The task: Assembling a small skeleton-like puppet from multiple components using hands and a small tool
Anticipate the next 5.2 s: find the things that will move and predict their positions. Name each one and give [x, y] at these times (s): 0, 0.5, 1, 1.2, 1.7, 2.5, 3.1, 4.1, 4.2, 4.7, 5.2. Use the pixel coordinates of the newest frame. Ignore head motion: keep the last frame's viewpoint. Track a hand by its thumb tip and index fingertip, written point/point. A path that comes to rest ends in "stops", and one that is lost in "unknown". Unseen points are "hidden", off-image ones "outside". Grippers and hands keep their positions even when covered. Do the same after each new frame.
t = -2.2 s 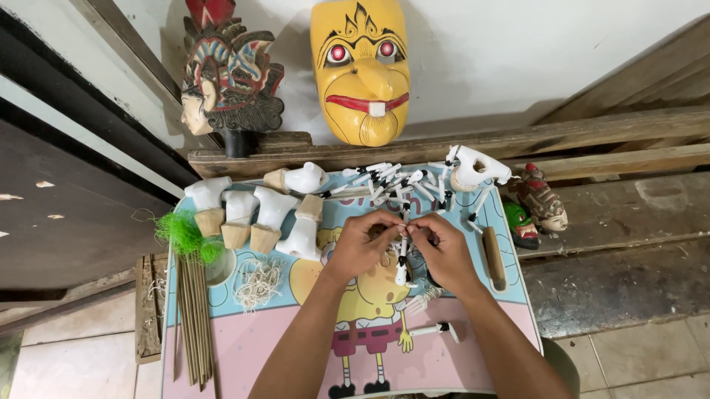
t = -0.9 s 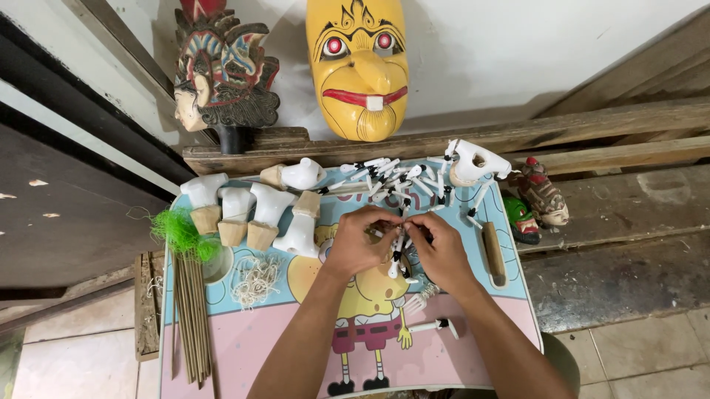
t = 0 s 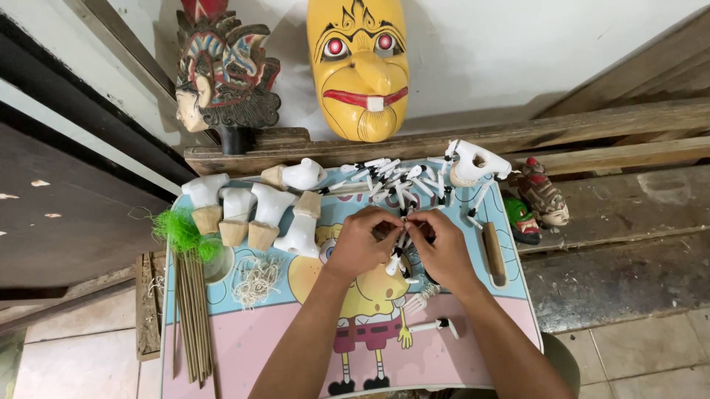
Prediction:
left hand: [402, 227]/[401, 220] [399, 228]/[400, 223] [398, 225]/[399, 220] [397, 225]/[398, 221] [399, 221]/[399, 217] [395, 218]/[396, 214] [390, 214]/[393, 212] [394, 216]/[394, 213] [394, 216]/[395, 211] [390, 213]/[391, 211] [382, 207]/[382, 205]

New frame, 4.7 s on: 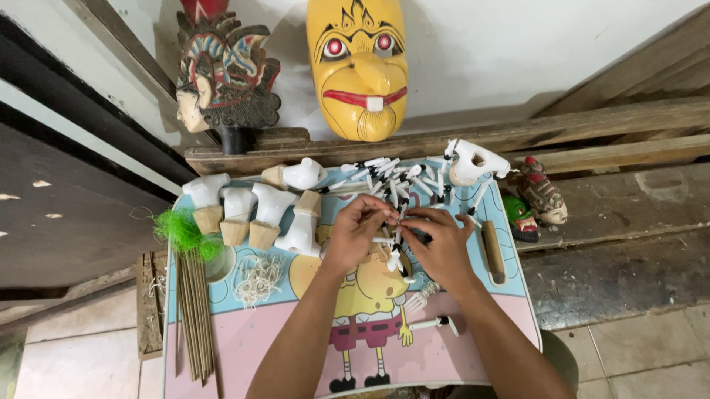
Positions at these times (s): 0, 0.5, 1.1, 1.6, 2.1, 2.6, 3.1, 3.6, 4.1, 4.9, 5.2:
white and black jointed puppet arm: [397, 243] [396, 241] [397, 242] [394, 244] [403, 224] [407, 217] [408, 217] [396, 226] [397, 228] stops
black-handled scissors: hidden hidden hidden hidden hidden hidden hidden [429, 260] [431, 255] [433, 238] [434, 229]
left hand: [390, 212]/[391, 210] [382, 206]/[382, 204] [384, 208]/[385, 205] [383, 209]/[379, 205] [376, 214]/[372, 208] [387, 224]/[394, 210] [400, 222]/[400, 216] [393, 216]/[394, 212] [391, 213]/[392, 209] [385, 209]/[386, 206] [385, 209]/[385, 207]
right hand: [403, 226]/[400, 224] [403, 225]/[398, 223] [404, 227]/[399, 223] [392, 231]/[399, 225] [400, 231]/[405, 215] [409, 222]/[413, 206] [408, 222]/[417, 206] [424, 243]/[424, 233] [435, 273]/[434, 238] [435, 256]/[440, 224] [430, 245]/[441, 223]

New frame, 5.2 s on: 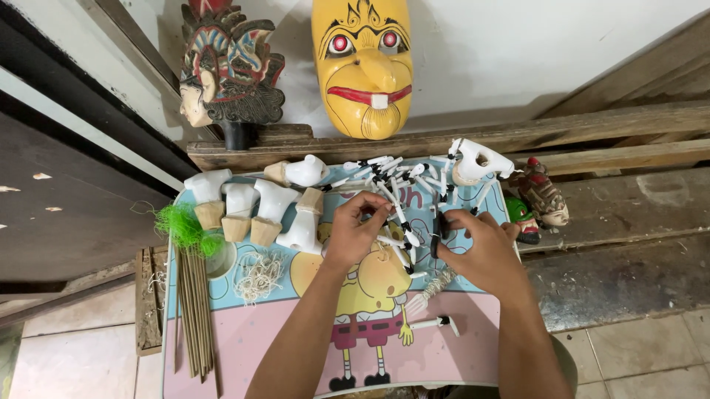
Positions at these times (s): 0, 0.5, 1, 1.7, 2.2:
black-handled scissors: [437, 228] [437, 223] [441, 220] [442, 224] [427, 218]
right hand: [434, 244]/[444, 223] [437, 236]/[443, 213] [435, 238]/[443, 211] [425, 240]/[453, 196] [420, 241]/[446, 197]

